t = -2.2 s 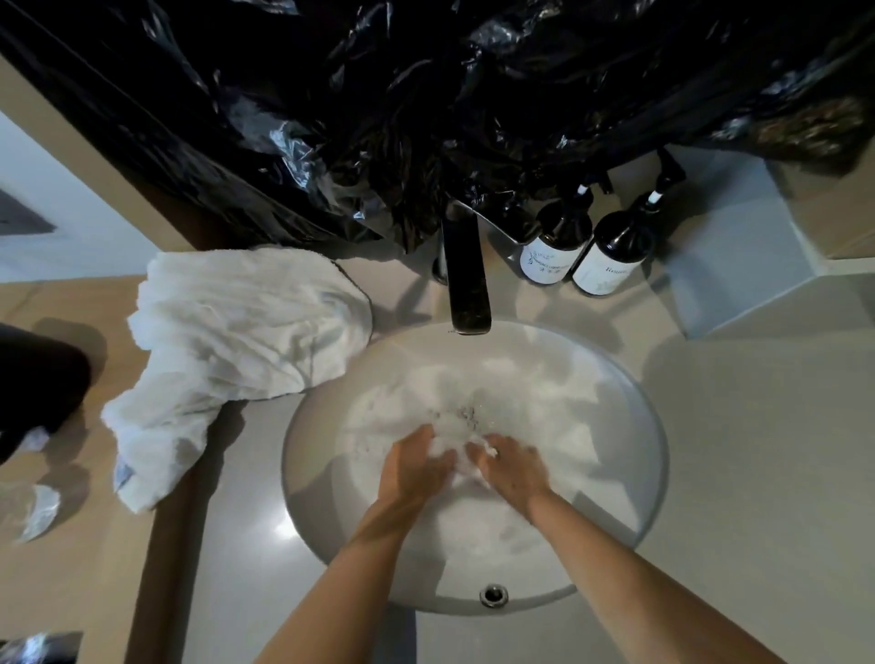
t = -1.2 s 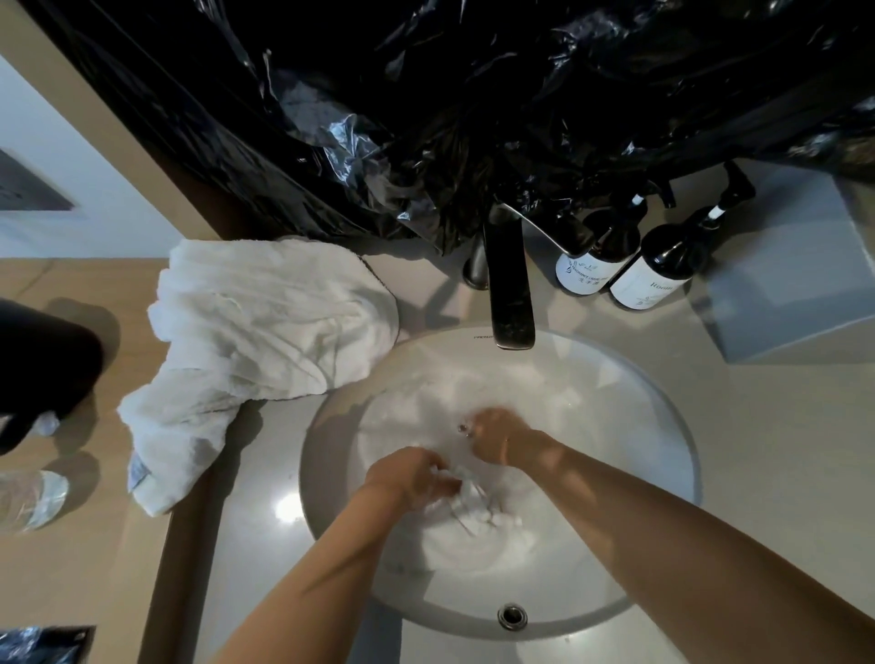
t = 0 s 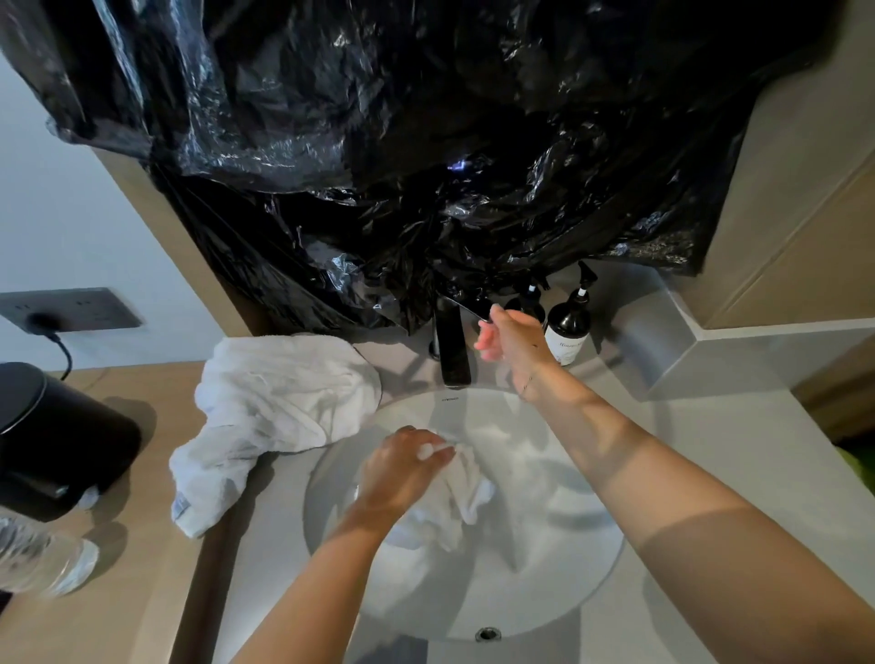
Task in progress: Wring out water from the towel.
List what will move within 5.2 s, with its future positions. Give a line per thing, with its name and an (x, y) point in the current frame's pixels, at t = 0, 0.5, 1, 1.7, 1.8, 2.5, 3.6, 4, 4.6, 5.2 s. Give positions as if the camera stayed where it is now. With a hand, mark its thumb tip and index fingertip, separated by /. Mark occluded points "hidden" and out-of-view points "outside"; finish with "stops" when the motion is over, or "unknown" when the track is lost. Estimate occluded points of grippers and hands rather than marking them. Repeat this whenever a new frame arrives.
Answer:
small wet white towel: (444, 493) (433, 492) (429, 472) (431, 448) (435, 446) (488, 421) (472, 430) (460, 438) (458, 435) (480, 430)
left hand: (450, 446)/(450, 448) (432, 439)/(432, 445) (427, 444)/(426, 444) (421, 403)/(423, 414) (429, 410)/(426, 422) (486, 481)/(458, 461) (490, 421)/(485, 390) (424, 436)/(414, 414) (458, 468)/(429, 447) (456, 445)/(440, 408)
right hand: (495, 307)/(483, 326) (493, 373)/(487, 376) (410, 387)/(423, 416) (470, 391)/(452, 407) (472, 386)/(446, 406) (487, 415)/(497, 407) (457, 463)/(484, 402) (450, 454)/(447, 436) (473, 398)/(460, 400) (535, 414)/(509, 415)

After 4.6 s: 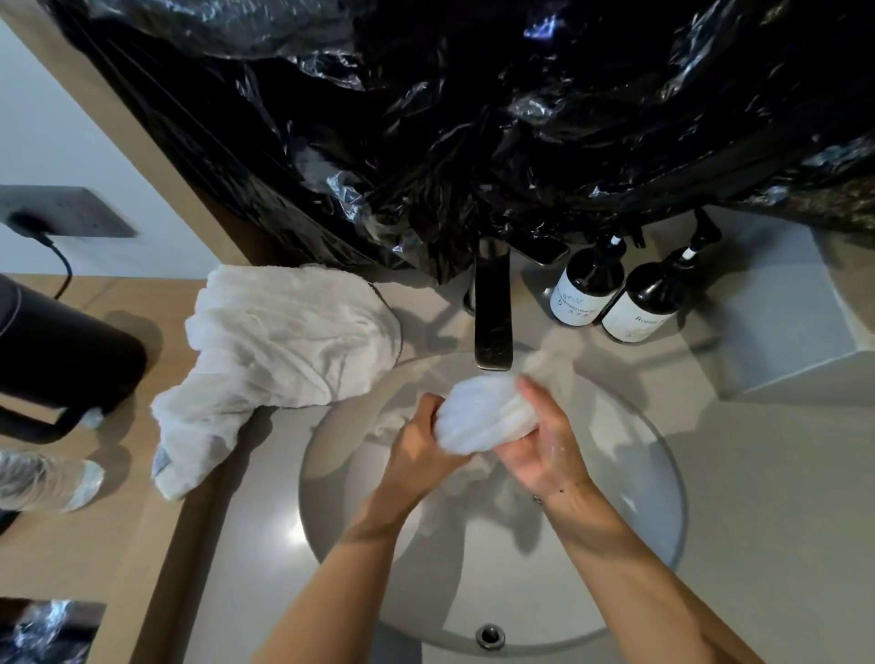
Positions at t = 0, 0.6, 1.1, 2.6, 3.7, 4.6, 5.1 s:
small wet white towel: (485, 415) (513, 416) (546, 409) (540, 437) (444, 432) (479, 440) (517, 434)
left hand: (480, 450)/(450, 420) (481, 428)/(468, 382) (524, 412)/(524, 387) (534, 383)/(509, 379) (412, 422)/(430, 422) (473, 418)/(470, 405) (508, 401)/(513, 390)
right hand: (511, 378)/(493, 375) (588, 411)/(551, 398) (626, 421)/(554, 432) (593, 424)/(550, 404) (491, 389)/(456, 389) (526, 403)/(505, 404) (588, 407)/(535, 401)

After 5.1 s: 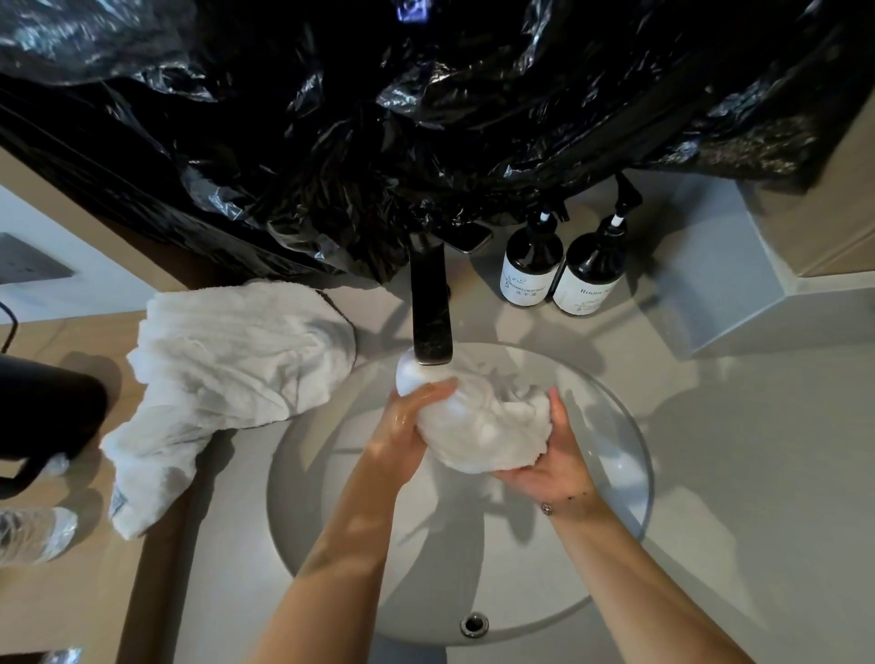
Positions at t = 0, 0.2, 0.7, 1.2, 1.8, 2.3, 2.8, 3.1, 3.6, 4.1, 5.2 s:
small wet white towel: (479, 422) (495, 426) (488, 411) (396, 416) (418, 418) (493, 402) (472, 392) (441, 399) (457, 412) (500, 415) (415, 421)
left hand: (460, 391)/(468, 378) (458, 376)/(457, 368) (440, 370)/(460, 382) (349, 400)/(384, 391) (361, 395)/(394, 389) (442, 361)/(467, 364) (362, 369)/(410, 352) (401, 391)/(411, 376) (384, 383)/(417, 389) (455, 379)/(455, 378) (366, 418)/(405, 419)
right hand: (547, 385)/(497, 386) (543, 399)/(530, 397) (540, 397)/(532, 396) (421, 393)/(419, 395) (448, 383)/(435, 381) (535, 378)/(518, 368) (527, 375)/(511, 364) (502, 375)/(480, 361) (507, 408)/(478, 391) (532, 388)/(534, 387) (433, 389)/(430, 383)

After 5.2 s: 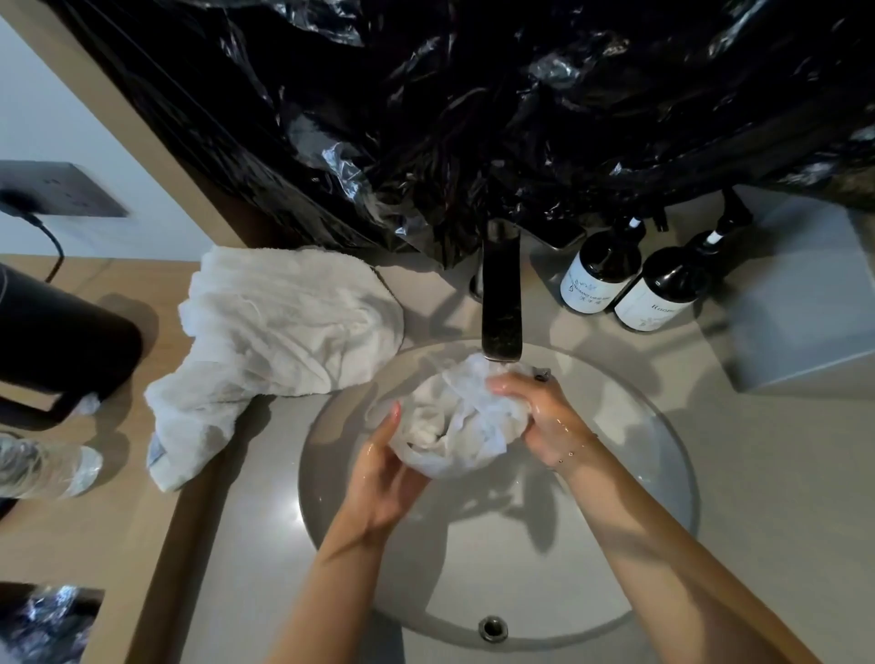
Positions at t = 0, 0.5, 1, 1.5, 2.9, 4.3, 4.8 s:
small wet white towel: (458, 415) (489, 418) (515, 410) (542, 415) (496, 417) (495, 406) (486, 428)
left hand: (408, 404)/(443, 411) (450, 394)/(471, 410) (477, 362)/(495, 370) (505, 349)/(526, 372) (454, 340)/(473, 372) (471, 390)/(478, 388) (484, 413)/(463, 391)
right hand: (485, 385)/(480, 378) (536, 395)/(535, 394) (577, 383)/(540, 376) (604, 414)/(572, 414) (550, 376)/(518, 379) (536, 381)/(523, 381) (512, 408)/(495, 410)

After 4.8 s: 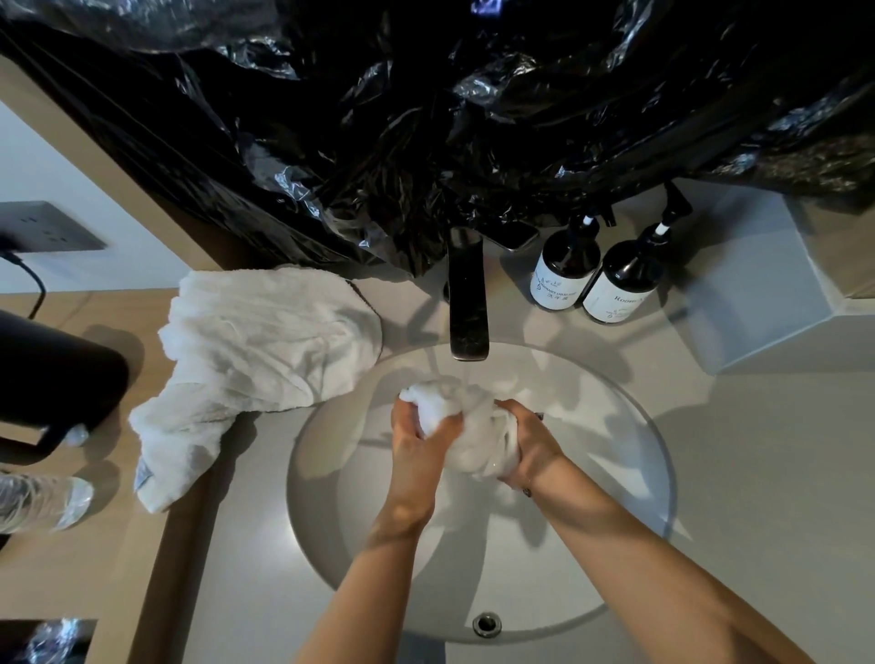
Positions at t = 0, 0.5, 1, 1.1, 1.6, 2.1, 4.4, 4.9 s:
small wet white towel: (468, 427) (425, 412) (423, 413) (439, 410) (516, 403) (494, 406) hidden hidden
left hand: (462, 412)/(441, 393) (425, 390)/(408, 382) (413, 387)/(418, 386) (424, 371)/(424, 381) (512, 360)/(494, 351) (477, 360)/(463, 351) unknown
right hand: (493, 407)/(477, 410) (425, 371)/(440, 370) (436, 369)/(452, 363) (462, 373)/(477, 372) (544, 383)/(521, 381) (553, 388)/(497, 395) unknown

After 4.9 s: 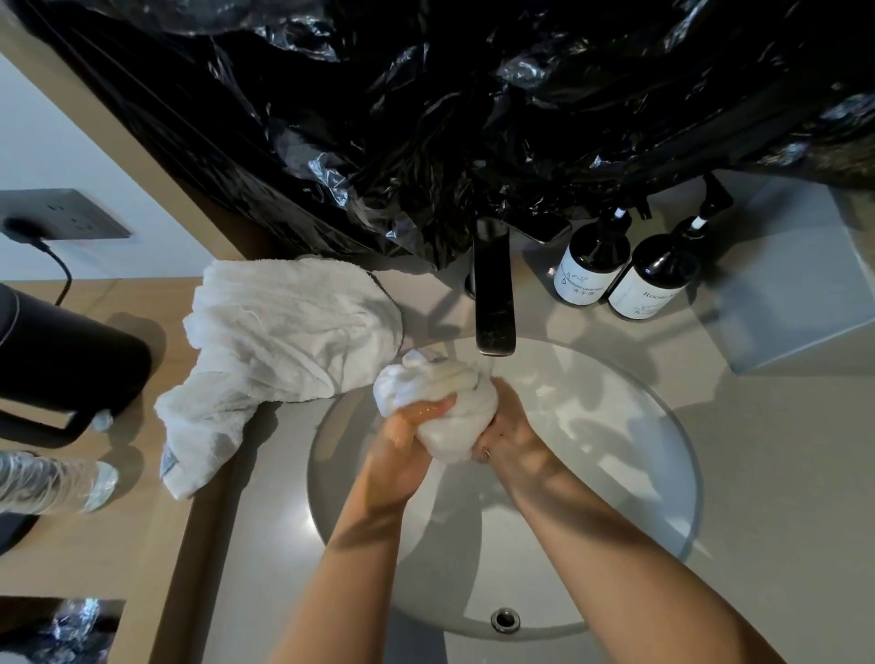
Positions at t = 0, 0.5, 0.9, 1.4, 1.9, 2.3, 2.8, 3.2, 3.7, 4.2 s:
small wet white towel: hidden (514, 401) (535, 405) (517, 422) (442, 405) (443, 410) (496, 409) (476, 415) (479, 415) (523, 422)

